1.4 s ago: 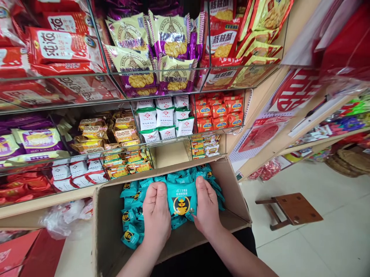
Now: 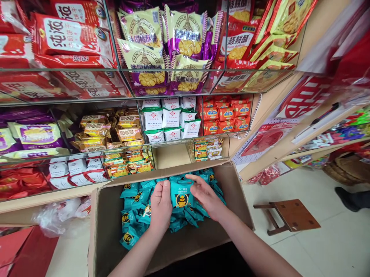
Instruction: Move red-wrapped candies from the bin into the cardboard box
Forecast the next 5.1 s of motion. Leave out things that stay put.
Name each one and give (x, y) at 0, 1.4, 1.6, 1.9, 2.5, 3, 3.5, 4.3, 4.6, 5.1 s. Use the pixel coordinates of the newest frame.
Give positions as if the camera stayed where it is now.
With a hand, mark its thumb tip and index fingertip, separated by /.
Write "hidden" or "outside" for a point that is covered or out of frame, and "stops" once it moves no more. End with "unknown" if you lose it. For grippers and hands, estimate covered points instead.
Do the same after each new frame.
teal snack packet: hidden hidden hidden hidden hidden hidden (186, 201) (185, 223) (178, 197) (185, 205)
left hand: (169, 182)/(172, 192) (131, 173)/(129, 178) (131, 173)/(129, 178) (129, 173)/(128, 179) (128, 173)/(126, 180) (140, 190)/(139, 182) (170, 192)/(171, 205) (188, 215)/(184, 197) (172, 192)/(168, 193) (173, 188)/(175, 195)

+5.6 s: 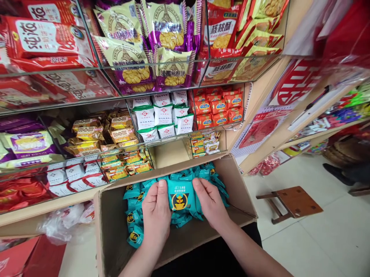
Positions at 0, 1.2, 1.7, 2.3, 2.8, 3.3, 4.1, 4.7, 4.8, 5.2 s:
teal snack packet: hidden hidden hidden hidden hidden (175, 205) (187, 210) (188, 200) stops
left hand: (167, 182)/(171, 193) (130, 178)/(124, 186) (130, 178)/(124, 187) (130, 177)/(125, 185) (125, 180)/(123, 183) (161, 189)/(169, 199) (169, 192)/(169, 210) (171, 185)/(171, 204) (170, 184)/(173, 202) (171, 181)/(176, 196)

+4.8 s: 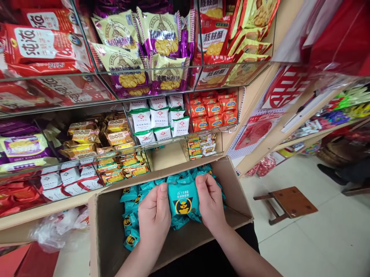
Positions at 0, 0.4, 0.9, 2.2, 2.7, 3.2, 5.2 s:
teal snack packet: (183, 201) (185, 199) (184, 199) (169, 176) (170, 178) (167, 175) hidden
left hand: (166, 186)/(168, 204) (166, 183)/(171, 198) (165, 183)/(169, 197) (151, 165)/(152, 182) (150, 164)/(150, 184) (149, 164)/(150, 181) (137, 167)/(136, 172)
right hand: (199, 177)/(200, 192) (201, 174)/(203, 189) (202, 175)/(203, 191) (185, 157)/(187, 170) (187, 156)/(189, 171) (177, 159)/(175, 164) unknown

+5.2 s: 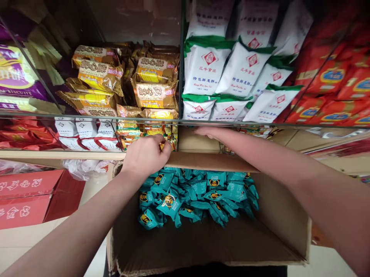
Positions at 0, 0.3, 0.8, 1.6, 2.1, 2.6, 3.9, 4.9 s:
teal snack packet: hidden hidden (214, 181) (282, 236) (272, 246) (271, 236) (255, 236) (252, 238)
left hand: (166, 143)/(161, 148) (167, 145)/(162, 147) (166, 151)/(165, 150) (283, 223)/(258, 205) (258, 212)/(243, 223) (259, 203)/(248, 202) (256, 212)/(241, 204) (252, 219)/(238, 229)

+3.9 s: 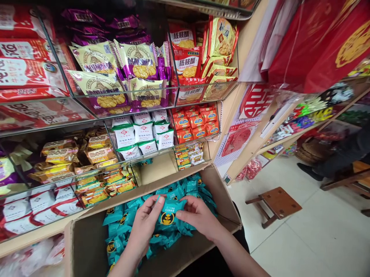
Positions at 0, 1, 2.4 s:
teal snack packet: (169, 213) (177, 219) (168, 214)
left hand: (165, 199)/(165, 200) (169, 205)/(168, 217) (160, 202)/(158, 209)
right hand: (176, 213)/(176, 208) (190, 196)/(190, 208) (171, 209)/(174, 209)

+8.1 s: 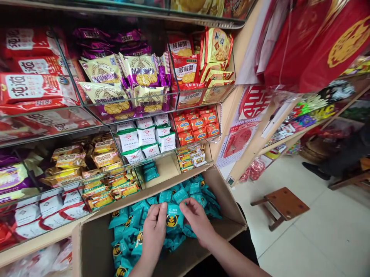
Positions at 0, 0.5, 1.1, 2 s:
teal snack packet: (173, 217) (179, 217) (172, 226) (158, 179)
left hand: (166, 204)/(167, 216) (167, 207)/(167, 222) (159, 214)/(159, 231) (102, 201)/(106, 206)
right hand: (179, 205)/(181, 209) (191, 196)/(191, 208) (175, 219)/(176, 212) (157, 176)/(159, 176)

